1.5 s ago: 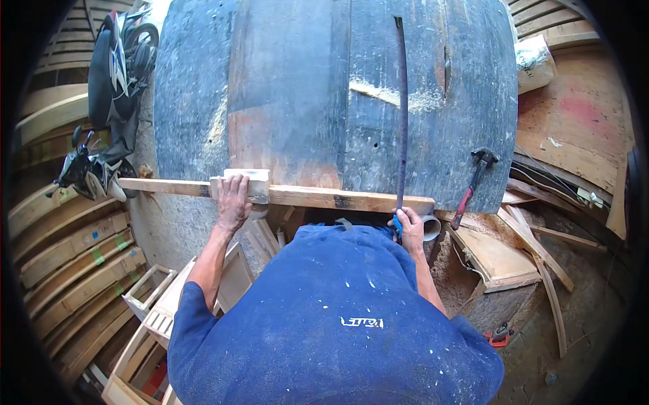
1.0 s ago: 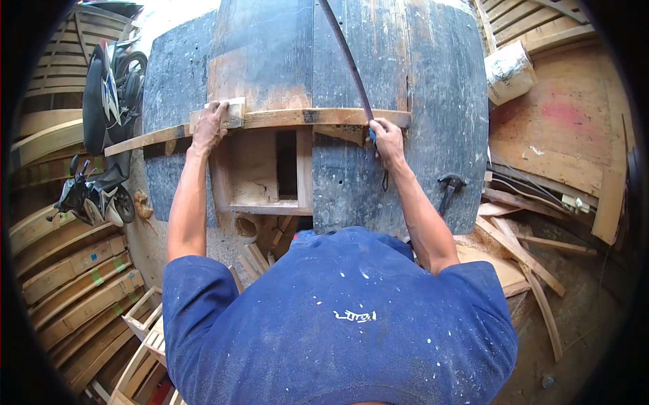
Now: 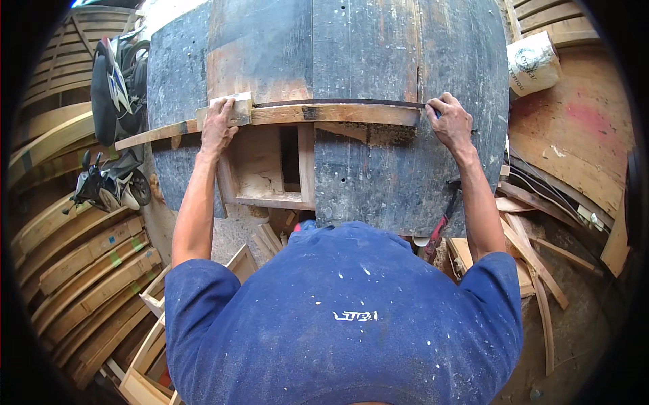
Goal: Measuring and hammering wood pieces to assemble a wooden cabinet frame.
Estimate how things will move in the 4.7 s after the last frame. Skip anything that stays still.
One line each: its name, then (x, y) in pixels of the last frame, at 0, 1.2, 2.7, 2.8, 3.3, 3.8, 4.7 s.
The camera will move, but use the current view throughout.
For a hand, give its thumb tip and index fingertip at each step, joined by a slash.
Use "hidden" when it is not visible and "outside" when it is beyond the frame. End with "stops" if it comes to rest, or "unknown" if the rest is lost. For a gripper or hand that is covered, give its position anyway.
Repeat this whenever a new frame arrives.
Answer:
wooden saw sled with long fence: (269, 114) (277, 115) (280, 115) (281, 116) (279, 115) (270, 114) (253, 112)
blue tape measure: (433, 109) (450, 119) (453, 117) (453, 117) (454, 118) (454, 117) (421, 190)
claw hammer with red and black handle: (445, 216) (445, 216) (445, 216) (445, 216) (445, 216) (445, 216) (451, 201)
right hand: (429, 107)/(431, 106) (443, 112)/(445, 110) (443, 115)/(445, 111) (443, 115)/(444, 111) (442, 116)/(444, 110) (443, 115)/(444, 111) (435, 192)/(453, 183)

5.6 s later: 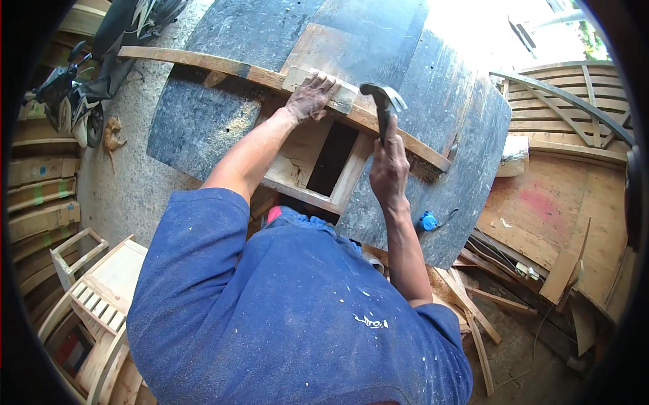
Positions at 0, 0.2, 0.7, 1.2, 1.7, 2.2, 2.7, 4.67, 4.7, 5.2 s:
wooden saw sled with long fence: (309, 93) (307, 92) (304, 91) (306, 91) (305, 88) (304, 87) (301, 89) (289, 163) (288, 170) (280, 171)
claw hammer with red and black handle: (385, 122) (366, 122) (376, 113) (373, 122) (350, 128) (340, 114) (310, 96) (433, 311) (433, 317) (424, 339)
left hand: (321, 112)/(339, 82) (322, 113)/(340, 83) (323, 113)/(340, 83) (324, 111)/(340, 80) (315, 107)/(331, 70) (285, 95)/(306, 66) (286, 95)/(307, 69) (309, 181)/(313, 165) (310, 186)/(314, 168) (312, 287)/(305, 279)
right hand: (382, 149)/(394, 119) (371, 141)/(375, 108) (373, 139)/(386, 112) (373, 143)/(388, 115) (360, 153)/(362, 123) (351, 138)/(353, 107) (323, 124)/(319, 95) (425, 310)/(427, 311) (425, 316)/(427, 318) (420, 337)/(421, 342)

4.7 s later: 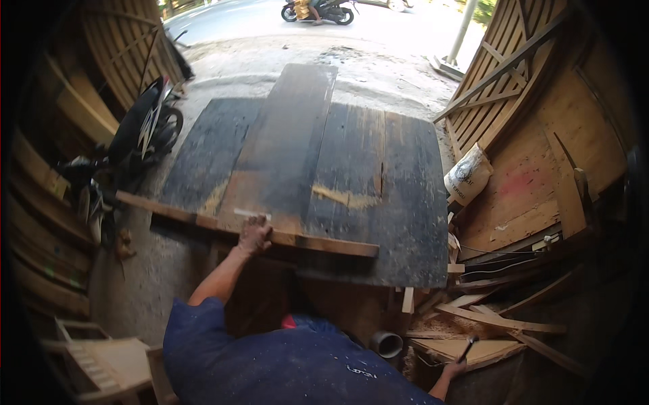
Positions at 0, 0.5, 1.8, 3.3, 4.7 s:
claw hammer with red and black handle: (465, 351) (473, 384) hidden hidden hidden
pale wooden plank with knots: hidden hidden (211, 376) (224, 357) (224, 364)
pale wooden plank: hidden hidden (204, 375) (221, 370) (238, 365)
left hand: (271, 243)/(270, 227) (305, 354)/(297, 348) outside (244, 381)/(241, 381) outside
right hand: (457, 356)/(460, 358) (469, 385)/(474, 390) (272, 350)/(273, 344) (236, 372)/(241, 366) (220, 376)/(226, 371)

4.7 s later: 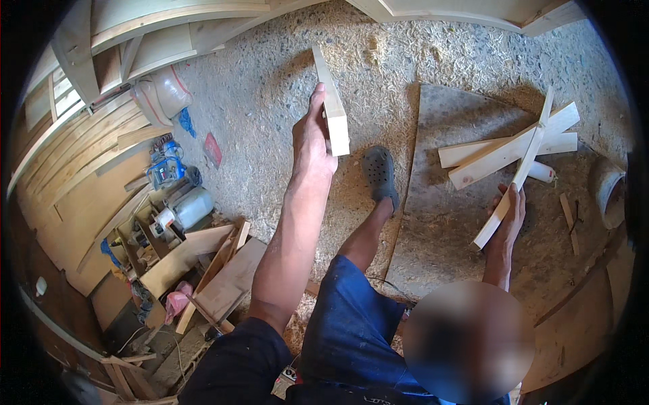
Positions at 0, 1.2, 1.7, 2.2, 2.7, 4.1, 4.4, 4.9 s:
pale wooden plank: (331, 101) (390, 153) (448, 185) (457, 191) (428, 180) (428, 174) (454, 183) (483, 217)
pale wooden plank: (521, 170) (529, 188) (522, 191) (476, 188) (451, 178) (444, 170) (470, 174) (514, 206)
pale wooden plank with knots: (512, 148) (512, 148) (512, 148) (512, 148) (519, 145) (520, 188) (513, 294) hidden
pale wooden plank: (487, 151) (487, 151) (487, 151) (487, 151) (493, 147) (525, 196) (541, 274) outside
left hand: (318, 86)/(332, 95) (354, 179)/(386, 177) (426, 228)/(436, 225) (456, 232)/(453, 224) (403, 234)/(412, 234) (403, 236)/(407, 233) (436, 265)/(431, 247) unknown
right hand: (516, 185)/(514, 179) (541, 214)/(524, 191) (518, 223)/(521, 202) (487, 224)/(482, 207) (479, 142)/(500, 169) (500, 204)/(509, 198) (475, 341)/(503, 296) outside

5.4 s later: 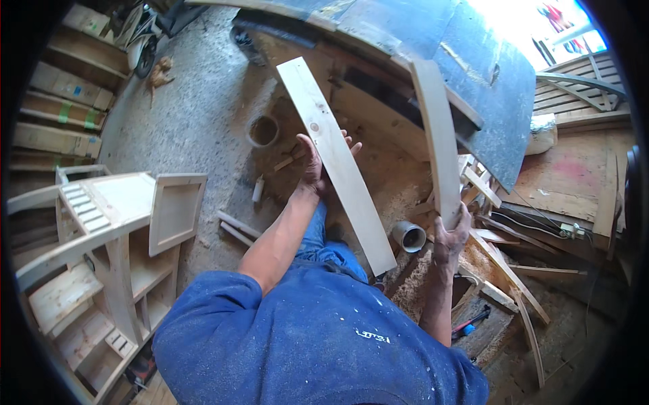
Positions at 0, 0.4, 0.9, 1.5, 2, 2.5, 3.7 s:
pale wooden plank with knots: (340, 167) (397, 118) (408, 109) (417, 101) (418, 109) (426, 108) (427, 112)
pale wooden plank: (441, 137) (519, 156) (520, 141) (519, 151) stops
left hand: (297, 138)/(337, 127) (372, 80)/(384, 86) (385, 87)/(386, 92) (394, 86)/(386, 100) (398, 94)/(393, 99) (394, 92)/(389, 94) (395, 92)/(387, 98)
right hand: (439, 217)/(461, 203) (501, 192)/(512, 200) (507, 159)/(519, 164) (471, 156)/(482, 138) (476, 156)/(483, 147) (480, 165)/(490, 149) (479, 165)/(493, 151)

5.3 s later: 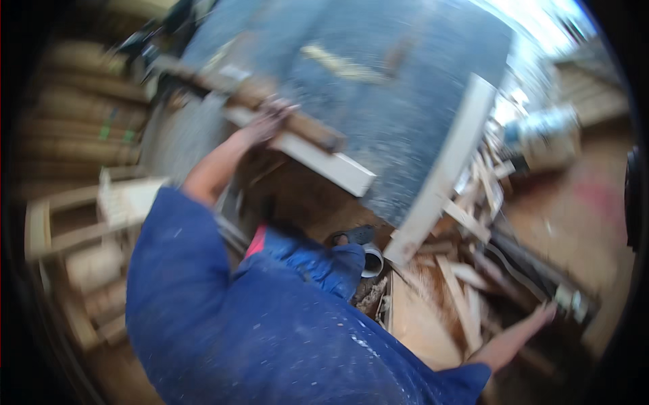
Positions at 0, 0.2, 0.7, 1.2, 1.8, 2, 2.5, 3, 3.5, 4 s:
wooden saw sled with long fence: (243, 91) (239, 93) (239, 93) (236, 94) (272, 37) (279, 31) (278, 29) (286, 19) (294, 11) (251, 69)
pale wooden plank with knots: (304, 152) (305, 148) (298, 143) (295, 140) (333, 73) (340, 65) (343, 65) (350, 54) (356, 43) (295, 108)
pale wooden plank: (449, 170) (449, 170) (449, 170) (451, 167) (454, 160) (454, 157) (452, 161) (453, 157) (453, 157) (449, 169)
left hand: (277, 126)/(295, 105) (284, 146)/(295, 106) (293, 150)/(301, 105) (295, 152)/(300, 104) (332, 87)/(338, 44) (337, 80)/(344, 38) (339, 78)/(345, 36) unknown
right hand: (549, 300)/(553, 298) (556, 293)/(556, 294) (462, 294)/(484, 290) (406, 235)/(432, 235) (409, 233)/(434, 230) (408, 233)/(433, 230) (407, 233)/(433, 230) (407, 234)/(432, 231) (404, 234)/(431, 232) (400, 237)/(426, 236)

